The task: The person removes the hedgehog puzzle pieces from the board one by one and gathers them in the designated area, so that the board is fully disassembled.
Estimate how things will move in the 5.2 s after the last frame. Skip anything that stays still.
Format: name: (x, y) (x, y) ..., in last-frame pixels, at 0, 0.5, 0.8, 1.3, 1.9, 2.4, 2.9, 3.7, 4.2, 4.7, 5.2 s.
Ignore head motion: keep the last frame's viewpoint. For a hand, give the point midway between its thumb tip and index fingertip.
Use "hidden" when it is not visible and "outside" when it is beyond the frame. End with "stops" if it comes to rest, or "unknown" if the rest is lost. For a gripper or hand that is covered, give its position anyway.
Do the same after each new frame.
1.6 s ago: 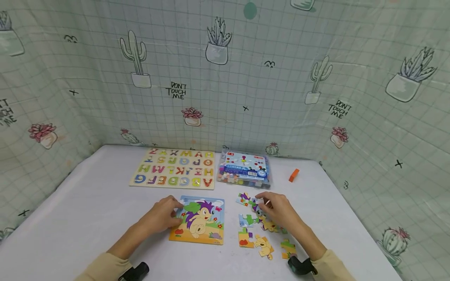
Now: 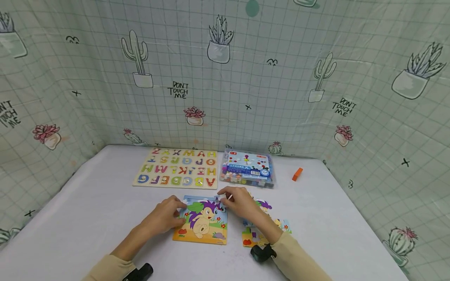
right hand: (222, 196) (222, 196) (221, 199) (218, 200) (218, 203) (218, 206) (219, 206) (251, 199) (275, 210) (275, 212) (267, 205)

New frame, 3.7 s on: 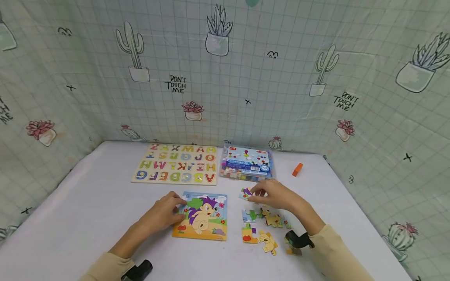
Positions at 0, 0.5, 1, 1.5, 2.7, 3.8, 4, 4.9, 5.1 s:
puzzle piece with purple spikes: (264, 201) (264, 201) (264, 201) (264, 201) (260, 199) (221, 199) (214, 201) (208, 202) (208, 201)
right hand: (251, 196) (275, 207) (275, 209) (267, 201) (266, 194) (227, 193) (220, 193) (212, 195) (214, 194)

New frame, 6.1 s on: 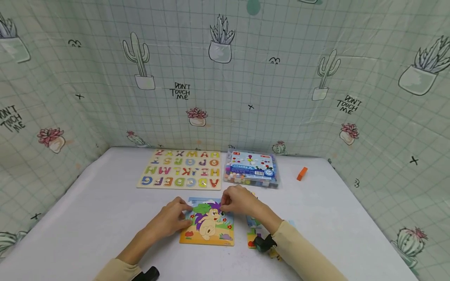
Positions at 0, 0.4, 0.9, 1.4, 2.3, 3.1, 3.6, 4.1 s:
puzzle piece with sky, leaf and purple tuft: (251, 197) (251, 197) (251, 197) (251, 197) (251, 197) (251, 200) (248, 198) (229, 193)
right hand: (223, 206) (221, 207) (222, 210) (229, 205) (270, 215) (253, 199) (251, 195) (228, 187)

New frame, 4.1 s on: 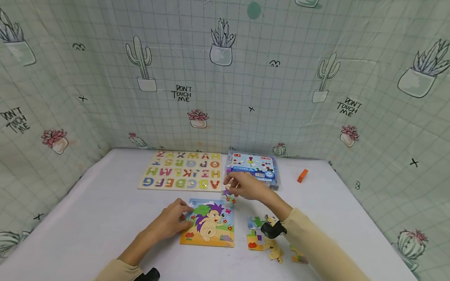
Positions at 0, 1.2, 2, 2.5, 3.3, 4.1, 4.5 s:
puzzle piece with sky, leaf and purple tuft: (229, 194) (197, 206) (196, 205) (196, 205) (197, 209) stops
right hand: (229, 188) (200, 202) (203, 202) (202, 203) (204, 207) (202, 210) (202, 211)

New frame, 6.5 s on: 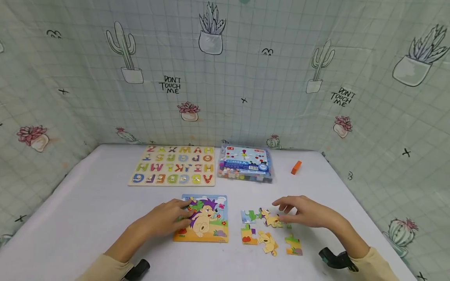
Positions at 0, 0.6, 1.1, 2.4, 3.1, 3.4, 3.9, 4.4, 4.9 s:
puzzle piece with red flower: (285, 224) (286, 222) (288, 219) (255, 209) (249, 209) (248, 209) (248, 210) (247, 211) (235, 215)
right hand: (275, 212) (286, 222) (284, 220) (260, 206) (250, 203) (249, 204) (250, 206) (248, 207) (235, 209)

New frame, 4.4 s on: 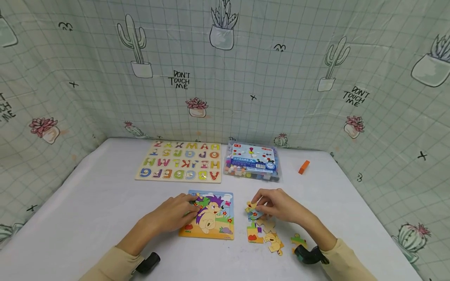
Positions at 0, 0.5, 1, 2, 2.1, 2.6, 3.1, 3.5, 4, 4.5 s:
puzzle piece with red flower: (254, 210) (242, 214) (214, 215) (208, 213) (208, 213) (206, 219) (207, 220) (208, 220) (213, 220) (213, 220)
right hand: (255, 206) (241, 207) (220, 207) (213, 211) (214, 211) (217, 218) (215, 219) stops

